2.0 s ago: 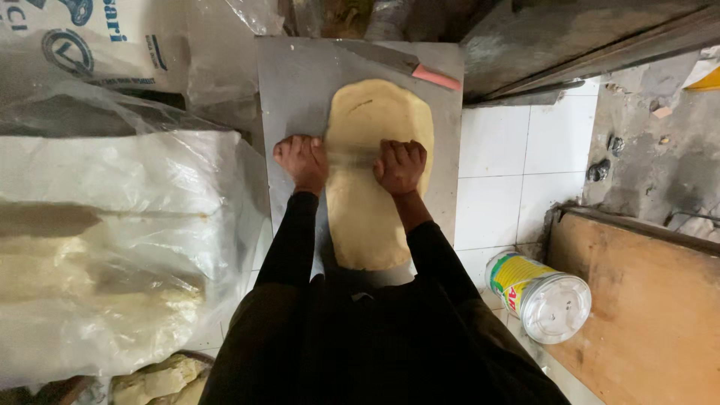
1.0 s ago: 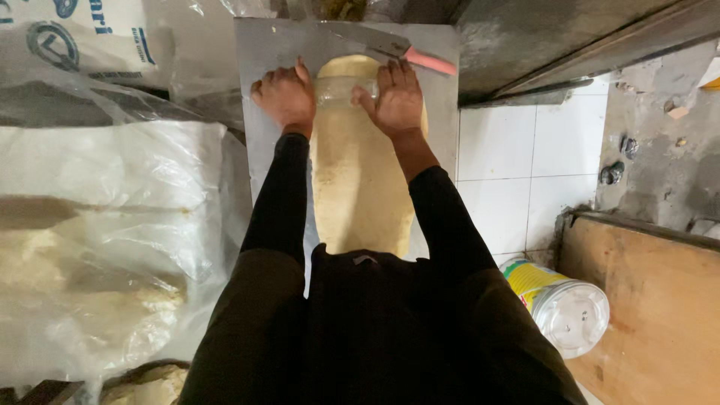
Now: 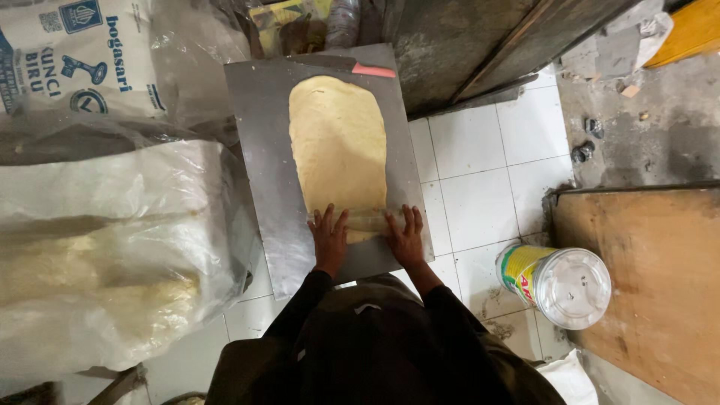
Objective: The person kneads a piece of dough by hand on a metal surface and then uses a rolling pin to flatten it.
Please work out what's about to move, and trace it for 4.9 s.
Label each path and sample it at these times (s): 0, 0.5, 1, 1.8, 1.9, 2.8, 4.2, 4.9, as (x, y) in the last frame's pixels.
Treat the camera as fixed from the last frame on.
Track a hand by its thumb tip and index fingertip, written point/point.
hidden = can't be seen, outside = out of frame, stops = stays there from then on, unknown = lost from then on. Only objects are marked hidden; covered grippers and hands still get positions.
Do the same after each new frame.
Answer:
clear glass bottle (rolling pin): (362, 222) (352, 168) (341, 122) (329, 91) (330, 96) (356, 195) (127, 224) (115, 225)
left hand: (346, 227)/(345, 209) (327, 170)/(325, 171) (321, 122)/(319, 124) (305, 67)/(303, 80) (308, 79)/(305, 89) (346, 204)/(335, 190) (175, 228)/(141, 245) (173, 233)/(113, 243)
right hand: (384, 230)/(387, 211) (371, 155)/(371, 147) (369, 114)/(370, 111) (353, 69)/(357, 59) (350, 81)/(356, 66) (366, 203)/(379, 176) (355, 231)/(355, 219) (364, 249)/(365, 239)

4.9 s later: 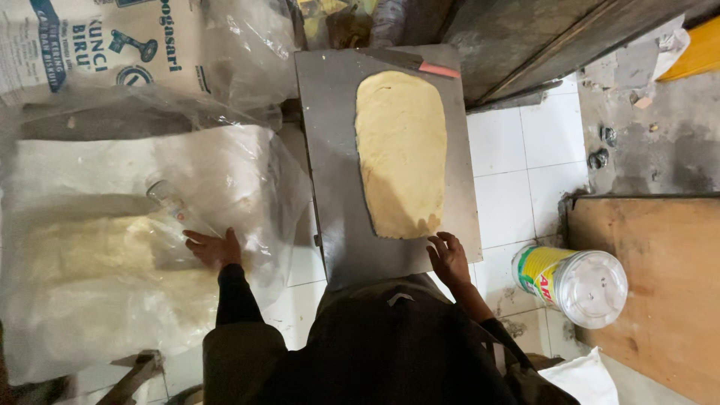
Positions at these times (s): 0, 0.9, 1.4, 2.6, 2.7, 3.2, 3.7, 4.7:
flattened sheet of dough: (402, 154) (402, 168) (400, 168) (458, 248) (462, 249) (466, 152) (401, 191) (415, 197)
clear glass bottle (rolling pin): (182, 214) (200, 224) stops
left hand: (233, 225)/(177, 232) (361, 123)/(340, 110) (370, 120)/(356, 115) (433, 217)/(420, 202) (440, 216)/(430, 203) (446, 171)/(472, 157) (367, 267)/(375, 271) (391, 177)/(377, 172)
right hand: (430, 249)/(431, 239) (436, 221)/(438, 214) (440, 198)/(440, 194) (477, 241)/(455, 230) (485, 241)/(462, 229) (468, 193)/(450, 153) (435, 237)/(435, 229) (435, 174)/(438, 168)

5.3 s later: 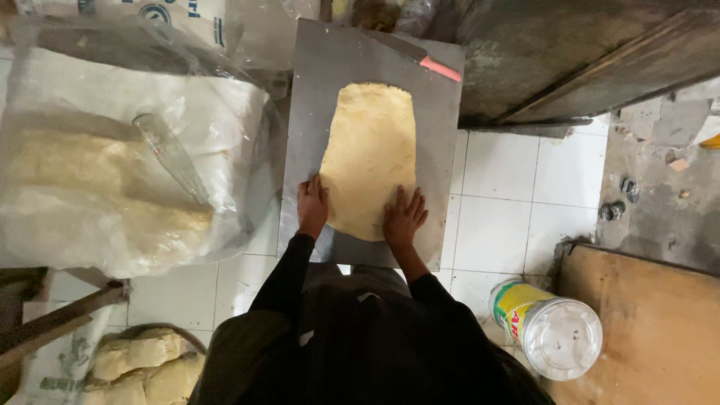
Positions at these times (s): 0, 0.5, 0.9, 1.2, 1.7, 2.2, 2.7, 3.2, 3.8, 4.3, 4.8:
clear glass bottle (rolling pin): (171, 158) (171, 158) (169, 156) (167, 147) (363, 171) (363, 190) (361, 138) (370, 109) (368, 89) (366, 98) (356, 104)
knife with pink handle: (415, 57) (415, 57) (415, 57) (415, 57) (415, 57) (415, 57) (415, 57) (415, 57) (415, 57) (393, 77) (154, 174)
left hand: (326, 188)/(316, 174) (214, 176)/(188, 180) (211, 171)/(174, 181) (205, 166)/(176, 173) (335, 196)/(329, 168) (353, 204)/(356, 187) (352, 142)/(349, 141) (358, 110)/(354, 115) (359, 70)/(355, 80) (361, 109)/(354, 93) (163, 171)/(174, 171)
right hand: (386, 204)/(400, 185) (345, 186)/(355, 161) (349, 190)/(359, 163) (349, 189)/(358, 163) (404, 173)/(421, 158) (382, 199)/(398, 180) (382, 145)/(388, 138) (393, 122)/(397, 117) (433, 68)/(449, 52) (398, 125)/(404, 119) (374, 127)/(386, 94)

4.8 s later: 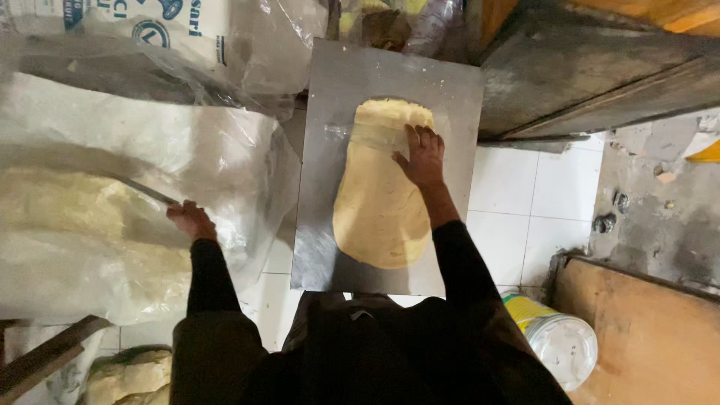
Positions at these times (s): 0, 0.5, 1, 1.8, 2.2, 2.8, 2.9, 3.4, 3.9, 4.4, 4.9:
clear glass bottle (rolling pin): (380, 136) (362, 204) (362, 197) (364, 136) (365, 107) (380, 201) (383, 207) (395, 172) (414, 149) (427, 120) (396, 170)
knife with pink handle: (160, 197) (170, 179) stops
left hand: (169, 193)/(179, 191) (332, 210)/(328, 195) (349, 196)/(346, 188) (337, 112)/(334, 120) (331, 63)/(327, 78) (370, 213)/(360, 182) (376, 218)/(372, 193) (388, 162)/(387, 158) (415, 119)/(409, 123) (427, 75)/(417, 87) (388, 166)/(380, 152)
right hand: (393, 155)/(409, 124) (380, 221)/(390, 195) (380, 203)/(396, 183) (388, 118)/(396, 116) (390, 78)/(400, 75) (395, 219)/(406, 187) (399, 227)/(417, 201) (422, 173)/(424, 171) (440, 150)/(440, 152) (454, 112)/(457, 122) (405, 188)/(420, 157)

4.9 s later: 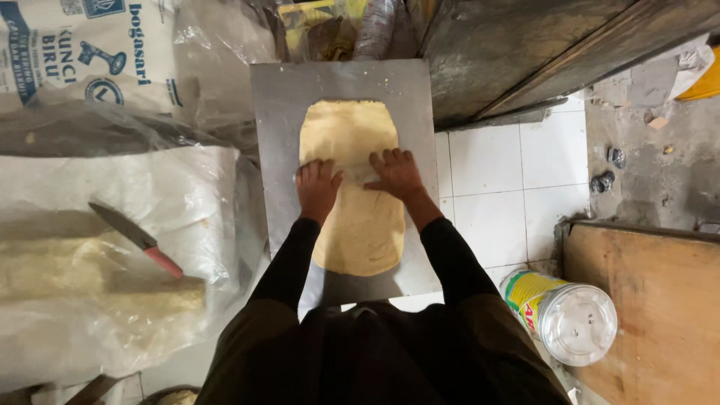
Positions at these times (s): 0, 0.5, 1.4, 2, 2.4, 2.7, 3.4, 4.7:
clear glass bottle (rolling pin): (352, 173) (340, 157) (330, 102) (329, 90) (337, 127) (344, 172) (333, 153) (327, 130)
left hand: (342, 172)/(331, 160) (326, 159)/(316, 150) (300, 74)/(301, 90) (299, 62)/(297, 73) (315, 121)/(309, 120) (330, 188)/(316, 176) (321, 175)/(316, 174) (331, 149)/(306, 144)
right hand: (367, 189)/(373, 156) (356, 152)/(364, 137) (345, 90)/(359, 79) (339, 71)/(352, 42) (353, 147)/(364, 112) (366, 181)/(364, 146) (333, 119)/(334, 112) (334, 97)/(335, 88)

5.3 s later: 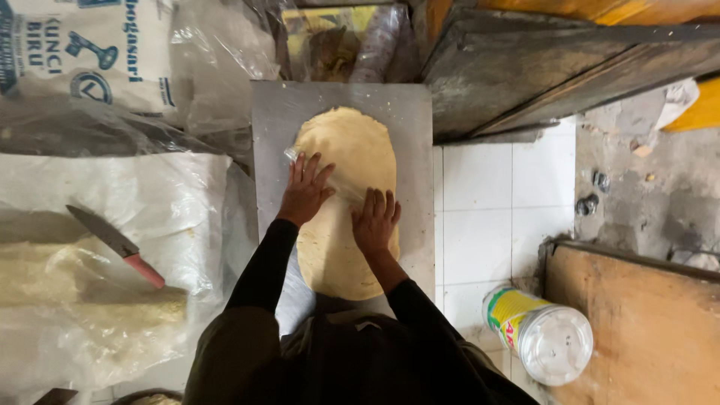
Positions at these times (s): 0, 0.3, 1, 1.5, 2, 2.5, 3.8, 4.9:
clear glass bottle (rolling pin): (341, 187) (347, 164) (370, 141) (379, 142) (352, 161) (291, 215) (298, 126) (292, 214)
left hand: (335, 191)/(332, 164) (344, 142)/(343, 141) (374, 88)/(365, 101) (383, 72)/(376, 82) (348, 141)/(340, 136) (286, 221)/(273, 204) (280, 83)/(280, 97) (284, 206)/(280, 199)
right hand: (353, 207)/(371, 190) (366, 173)/(373, 166) (364, 164)/(387, 149) (372, 153)/(393, 148) (360, 182)/(372, 152) (313, 224)/(318, 201) (315, 91)/(325, 95) (309, 214)/(321, 198)

